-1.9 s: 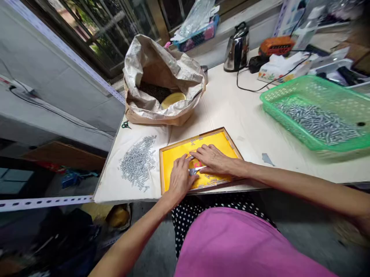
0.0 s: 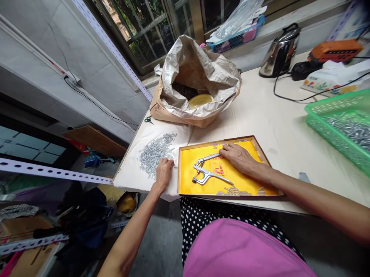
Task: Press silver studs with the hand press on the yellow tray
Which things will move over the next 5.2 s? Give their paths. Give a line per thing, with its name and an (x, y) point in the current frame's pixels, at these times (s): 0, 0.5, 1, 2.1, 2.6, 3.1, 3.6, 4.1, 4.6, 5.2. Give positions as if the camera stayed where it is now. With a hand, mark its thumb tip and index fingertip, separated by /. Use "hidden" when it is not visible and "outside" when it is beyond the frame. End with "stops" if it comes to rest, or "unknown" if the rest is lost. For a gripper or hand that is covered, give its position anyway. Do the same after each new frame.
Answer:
silver hand press pliers: (207, 171) (209, 168) (216, 159) (209, 168) stops
small silver stud: hidden (168, 159) (190, 165) (202, 179) (201, 176) (202, 180) (202, 180) (202, 180) (194, 175) (192, 174)
left hand: (172, 164)/(174, 166) (169, 162)/(170, 163) (194, 164)/(191, 167) (202, 176)/(202, 178) (198, 177)/(199, 182) (206, 182)/(200, 184) (204, 180)/(198, 184) (202, 180)/(198, 185) (193, 176)/(195, 177) (191, 175)/(190, 177)
right hand: (225, 155)/(223, 157) (217, 172)/(220, 173) (225, 165)/(229, 165) (223, 173)/(221, 175) (223, 174)/(221, 176) (221, 177)/(220, 178) (222, 176)/(219, 178) stops

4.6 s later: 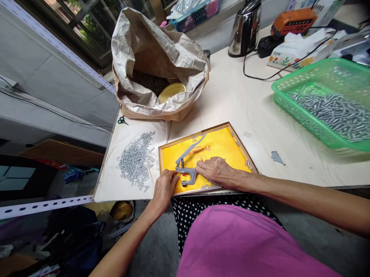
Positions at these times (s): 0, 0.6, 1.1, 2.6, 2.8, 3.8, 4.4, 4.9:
silver hand press pliers: (189, 168) (189, 168) (189, 168) (192, 169) (191, 170) (199, 162) (190, 159) (186, 166)
small silver stud: (177, 174) (175, 174) (177, 174) (185, 182) (185, 183) hidden hidden hidden
left hand: (177, 175)/(178, 176) (174, 176)/(173, 178) (176, 174)/(176, 175) (191, 179)/(184, 184) (189, 179)/(183, 184) (199, 165)/(198, 158) (204, 171)/(206, 167) (153, 165)/(157, 163)
right hand: (203, 170)/(201, 173) (202, 169)/(201, 172) (202, 169)/(201, 172) (202, 176)/(193, 152) (200, 174)/(193, 153) (203, 160)/(203, 157) (202, 151)/(203, 149) (196, 164)/(200, 162)

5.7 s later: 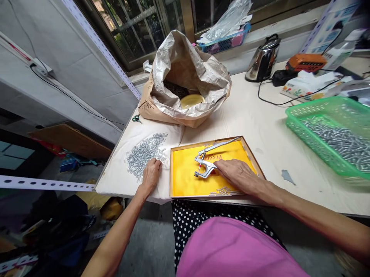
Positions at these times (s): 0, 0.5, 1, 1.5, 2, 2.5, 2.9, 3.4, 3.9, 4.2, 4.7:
silver hand press pliers: (207, 163) (204, 162) (206, 163) (206, 163) (206, 163) (205, 162) (206, 163) (215, 160) (207, 164) (205, 167) (205, 171)
small silver stud: hidden (159, 162) (158, 167) (156, 172) (147, 172) (190, 165) (198, 170) (204, 169) (199, 174) (199, 178) (199, 182)
left hand: (160, 165)/(161, 167) (161, 160)/(159, 162) (160, 166)/(161, 166) (157, 174)/(158, 174) (150, 171)/(149, 172) (194, 166)/(191, 166) (201, 168)/(196, 168) (207, 165)/(200, 166) (201, 173)/(197, 174) (203, 178)/(196, 183) (204, 183)/(197, 186)
right hand: (218, 170)/(218, 173) (210, 164)/(211, 165) (159, 166)/(155, 168) (149, 171)/(156, 174) (166, 168)/(166, 168) (215, 165)/(217, 167) (218, 167)/(218, 171) (227, 166)/(226, 168) (220, 169)/(218, 172) (216, 173)/(215, 174) (216, 178)/(208, 153)

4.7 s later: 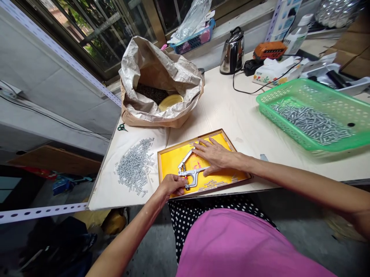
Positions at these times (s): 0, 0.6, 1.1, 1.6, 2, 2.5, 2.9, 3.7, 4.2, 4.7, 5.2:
silver hand press pliers: (191, 169) (192, 170) (196, 166) (193, 164) (191, 169) (192, 167) (187, 163) (187, 168) (188, 168) (187, 172) (185, 174)
small silver stud: hidden hidden hidden hidden hidden hidden (153, 182) (177, 174) (180, 176) (179, 179) (178, 180)
left hand: (192, 181)/(186, 186) (195, 177)/(190, 162) (197, 169)/(195, 166) (200, 174)/(202, 173) (164, 169)/(166, 171) (150, 181)/(150, 184) (151, 182)/(151, 185) (177, 173)/(177, 174) (182, 174)/(180, 177) (180, 180)/(178, 182) (177, 180)/(177, 182)
right hand: (203, 174)/(192, 152) (202, 172)/(198, 159) (202, 164)/(200, 165) (202, 160)/(202, 155) (202, 150)/(205, 152) (205, 148)/(208, 149) (200, 145)/(202, 146) (197, 147)/(201, 148) (197, 147)/(200, 148) (198, 182)/(193, 153) (198, 179)/(192, 154)

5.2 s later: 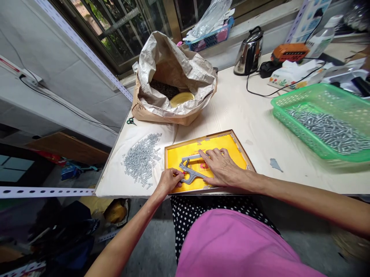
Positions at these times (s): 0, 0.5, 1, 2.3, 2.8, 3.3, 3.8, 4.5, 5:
silver hand press pliers: (192, 170) (192, 170) (196, 170) (205, 158) (207, 163) (207, 166) (206, 165) (204, 157) (204, 157)
small silver stud: hidden hidden hidden hidden hidden (159, 158) (190, 159) (178, 171) (138, 177)
left hand: (183, 176)/(183, 178) (182, 176)/(182, 179) (193, 170)/(196, 155) (179, 161)/(179, 158) (160, 159)/(161, 160) (158, 161)/(160, 158) (192, 161)/(190, 160) (183, 171)/(179, 174) (139, 176)/(142, 176)
right hand: (204, 176)/(200, 152) (205, 174)/(199, 155) (201, 169)/(194, 155) (220, 143)/(222, 145) (222, 146)/(225, 148) (221, 148)/(225, 149) (199, 155)/(202, 152) (175, 169)/(178, 172) (148, 166)/(146, 162)

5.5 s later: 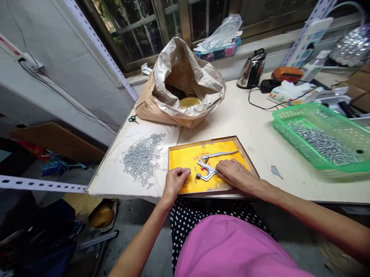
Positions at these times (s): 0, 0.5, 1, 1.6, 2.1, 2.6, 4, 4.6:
silver hand press pliers: (210, 168) (206, 166) (204, 166) (204, 166) (208, 166) (211, 164) (208, 164) (215, 162)
small silver stud: (190, 170) (203, 173) (204, 174) (204, 175) hidden hidden hidden hidden
left hand: (192, 171)/(190, 173) (206, 172)/(201, 176) (208, 174)/(201, 178) (209, 175)/(202, 179) (216, 172)/(213, 159) (219, 166)/(216, 160) (194, 163)/(194, 169) (189, 163)/(186, 168)
right hand: (217, 173)/(220, 175) (221, 167)/(219, 171) (218, 168)/(214, 170) (219, 169)/(213, 149) (219, 169)/(219, 156) (222, 165)/(221, 160) (231, 147)/(231, 149) (242, 145)/(242, 147)

